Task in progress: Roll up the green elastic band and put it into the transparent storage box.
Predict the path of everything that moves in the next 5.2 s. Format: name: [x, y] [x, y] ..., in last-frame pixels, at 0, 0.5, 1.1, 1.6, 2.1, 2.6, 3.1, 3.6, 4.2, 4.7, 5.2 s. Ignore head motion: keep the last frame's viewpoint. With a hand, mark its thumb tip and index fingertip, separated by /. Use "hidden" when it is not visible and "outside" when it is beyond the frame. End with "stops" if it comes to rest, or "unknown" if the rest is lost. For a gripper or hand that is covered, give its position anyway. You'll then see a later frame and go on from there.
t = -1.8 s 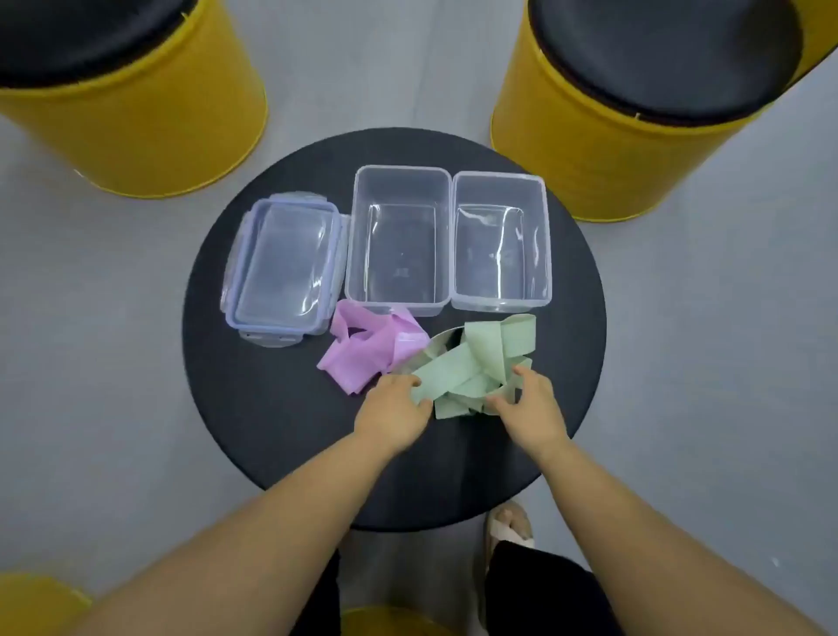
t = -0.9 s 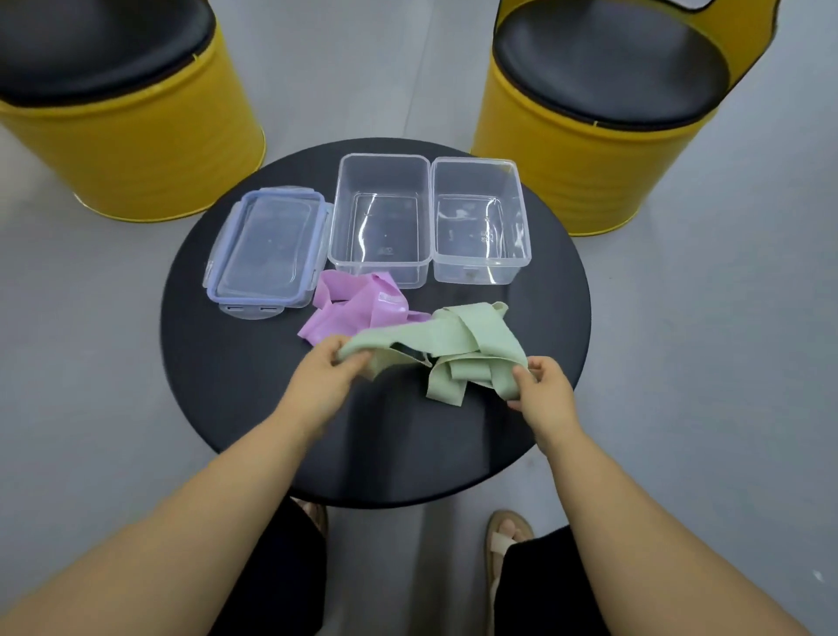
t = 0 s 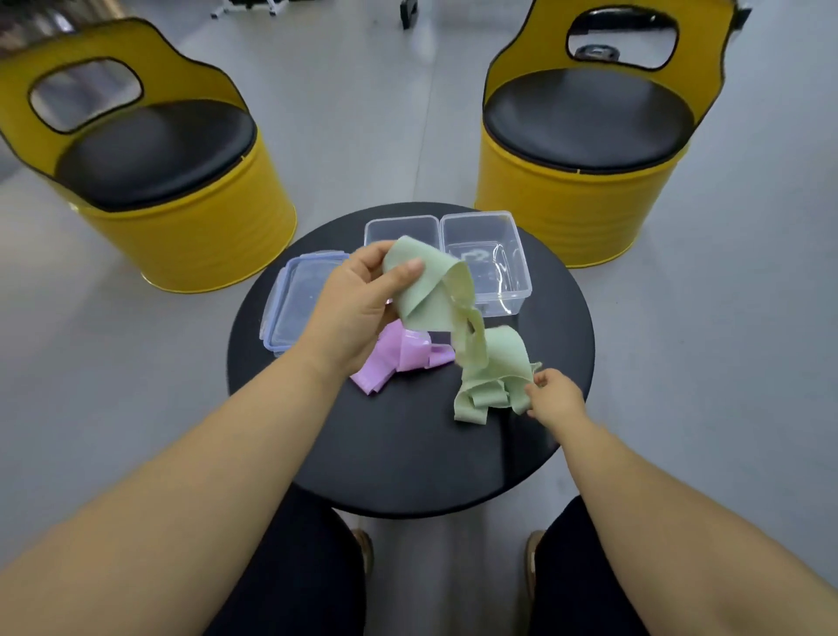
light green elastic band: [437, 291] [439, 355] [453, 408] [500, 392] [500, 393] [489, 414] [427, 412] [438, 457] [433, 459] [471, 410] [447, 449]
left hand: [416, 260]/[419, 247] [426, 304]/[437, 308] [378, 254]/[392, 239] [546, 376]/[432, 225] [410, 302]/[429, 310] [333, 340]/[356, 389] [430, 289]/[460, 267] [428, 287]/[394, 305] [450, 303]/[432, 318] [449, 275]/[432, 236] [451, 222]/[471, 203]
right hand: [529, 385]/[529, 387] [487, 344]/[474, 319] [476, 261]/[486, 295] [519, 187]/[528, 225] [501, 262]/[493, 287] [611, 235]/[594, 238] [577, 317]/[556, 328] [418, 336]/[426, 289] [497, 238]/[523, 263] [466, 273]/[468, 284] [477, 222]/[460, 198]

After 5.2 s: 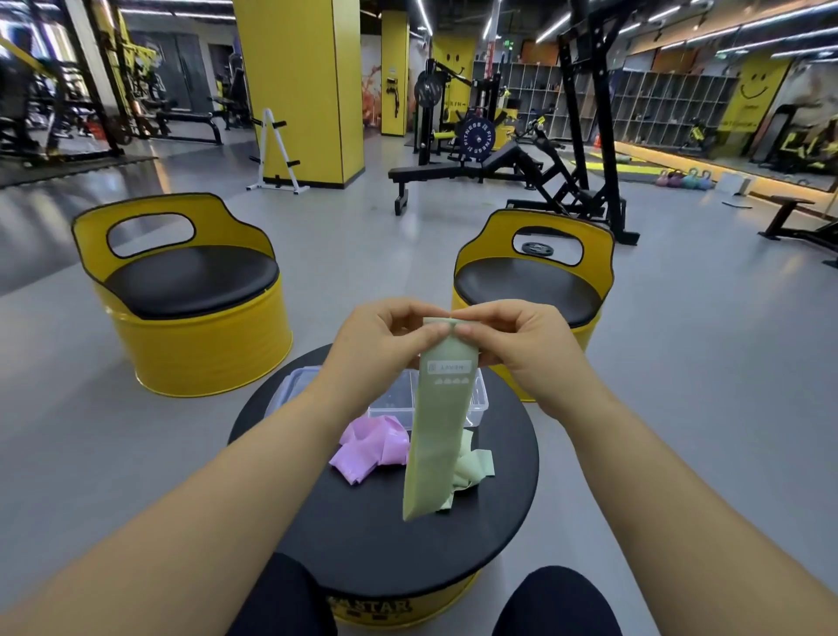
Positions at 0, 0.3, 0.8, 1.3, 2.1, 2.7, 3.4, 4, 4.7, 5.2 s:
light green elastic band: [439, 414] [440, 407] [437, 400] [461, 417] [453, 414] [449, 418] [451, 411] [448, 401] [456, 407] [441, 395]
left hand: [445, 325]/[452, 319] [446, 314]/[448, 310] [446, 305]/[450, 300] [456, 312]/[454, 308] [449, 314]/[447, 315] [451, 322]/[453, 323] [454, 313]/[451, 312] [450, 297]/[459, 296] stops
right hand: [454, 326]/[449, 317] [462, 316]/[450, 304] [462, 298]/[462, 299] [463, 304]/[458, 303] [468, 315]/[460, 308] [464, 317]/[459, 313] [459, 316]/[451, 305] [463, 302]/[456, 294] [466, 303]/[461, 293] [454, 305]/[452, 293]

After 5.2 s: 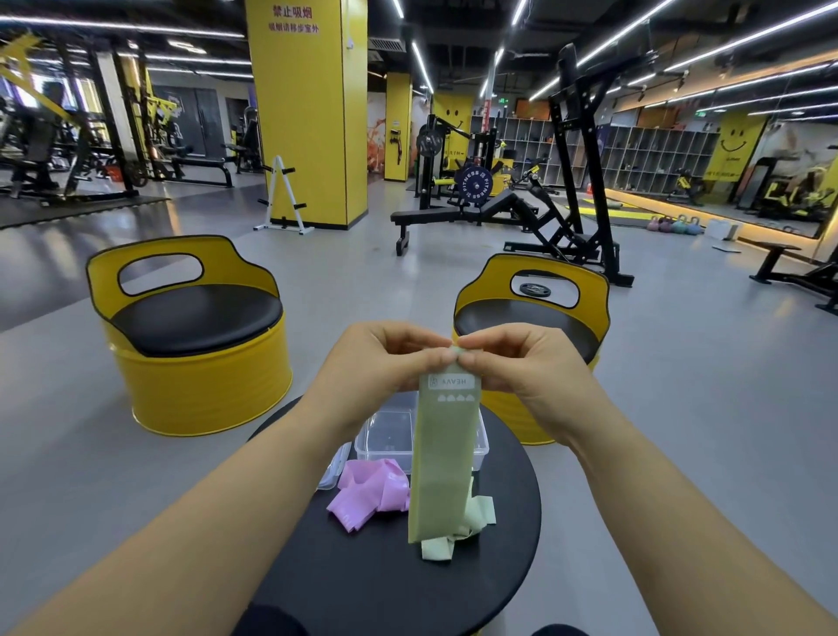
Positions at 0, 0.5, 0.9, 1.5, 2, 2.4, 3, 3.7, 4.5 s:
light green elastic band: [444, 443] [436, 455] [451, 446] [438, 463] [432, 457] [434, 456] [446, 467] [431, 450] [403, 496]
left hand: [456, 356]/[456, 348] [446, 365]/[448, 350] [443, 360]/[457, 349] [435, 351]/[458, 337] [445, 371]/[454, 357] [441, 372]/[442, 352] [447, 371]/[445, 357] [438, 379]/[440, 358] [438, 433]/[460, 427]
right hand: [457, 357]/[455, 346] [455, 359]/[453, 348] [459, 361]/[452, 348] [459, 358]/[451, 346] [453, 369]/[450, 356] [444, 371]/[446, 348] [452, 360]/[441, 353] [447, 368]/[440, 356] [446, 473]/[404, 397]

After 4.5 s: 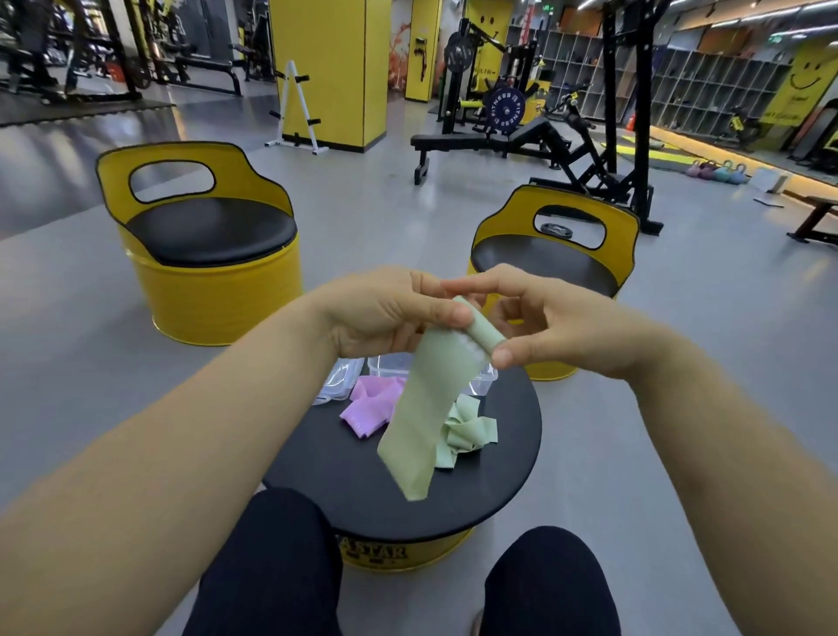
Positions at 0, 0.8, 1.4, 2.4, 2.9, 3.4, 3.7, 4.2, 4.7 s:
light green elastic band: [432, 387] [445, 388] [474, 366] [461, 372] [469, 365] [459, 350] [465, 362] [440, 379] [445, 396]
left hand: [473, 328]/[493, 328] [470, 322]/[481, 320] [477, 317]/[476, 304] [473, 295]/[479, 286] [472, 304]/[476, 270] [471, 297]/[472, 281] [474, 300]/[473, 277] [468, 334]/[487, 338] [476, 355]/[495, 355]
right hand: [477, 368]/[437, 294] [485, 351]/[472, 297] [494, 286]/[493, 274] [479, 308]/[481, 283] [491, 290]/[486, 273] [483, 304]/[487, 274] [487, 301]/[482, 280] [476, 375]/[438, 300] [482, 392]/[448, 335]

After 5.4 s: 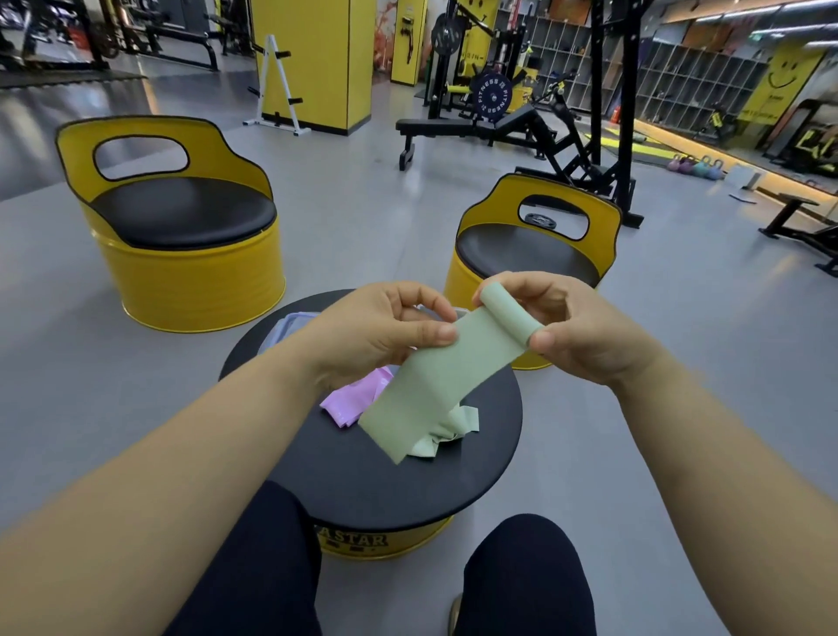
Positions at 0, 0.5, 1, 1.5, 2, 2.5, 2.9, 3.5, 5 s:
light green elastic band: [454, 365] [436, 377] [437, 363] [448, 335] [451, 362] [454, 357] [443, 337] [449, 336] [420, 373]
left hand: [451, 337]/[454, 324] [454, 335]/[472, 357] [484, 331]/[475, 331] [455, 300]/[443, 292] [450, 310]/[452, 290] [452, 311]/[453, 277] [448, 311]/[448, 280] [460, 312]/[447, 271] [451, 346]/[474, 335]
right hand: [529, 348]/[470, 308] [490, 383]/[466, 327] [470, 375]/[447, 299] [462, 301]/[457, 287] [464, 310]/[461, 278] [461, 294]/[453, 274] [458, 310]/[462, 276] [463, 301]/[459, 276] [455, 398]/[412, 315]

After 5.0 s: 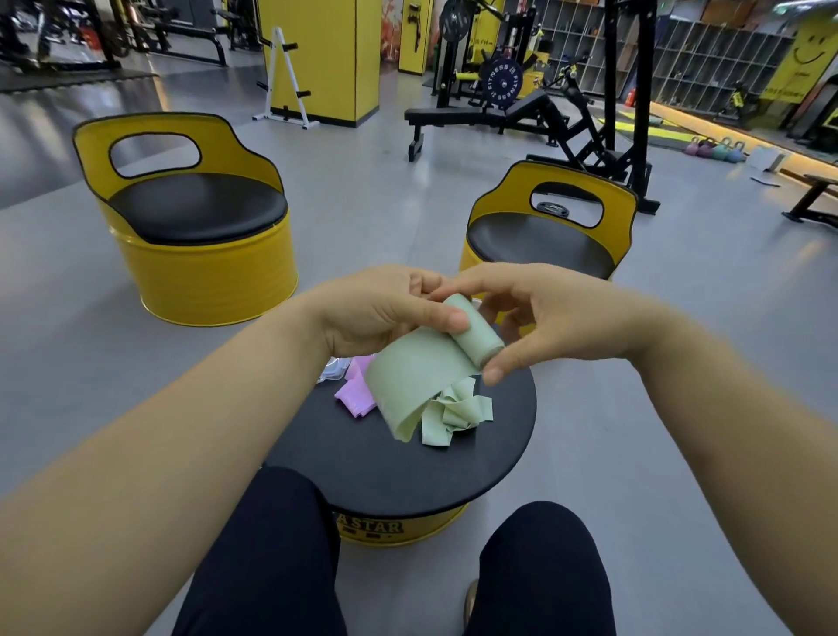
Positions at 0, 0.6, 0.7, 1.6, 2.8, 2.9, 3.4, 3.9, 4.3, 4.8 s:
light green elastic band: [436, 358] [460, 339] [459, 339] [445, 354] [453, 325] [454, 321] [450, 319] [442, 313] [446, 317] [443, 322]
left hand: [467, 330]/[490, 319] [456, 345]/[468, 352] [458, 343]/[474, 346] [488, 334]/[475, 354] [453, 313]/[446, 281] [454, 315]/[447, 282] [444, 308]/[439, 275] [436, 309]/[435, 284] [441, 326]/[439, 288] [438, 319]/[439, 306]
right hand: [472, 382]/[427, 300] [495, 363]/[463, 296] [489, 364]/[461, 301] [463, 380]/[442, 301] [465, 295]/[464, 270] [471, 288]/[461, 282] [463, 299]/[461, 278] [451, 313]/[456, 282] [456, 293]/[452, 298] [446, 327]/[449, 296]

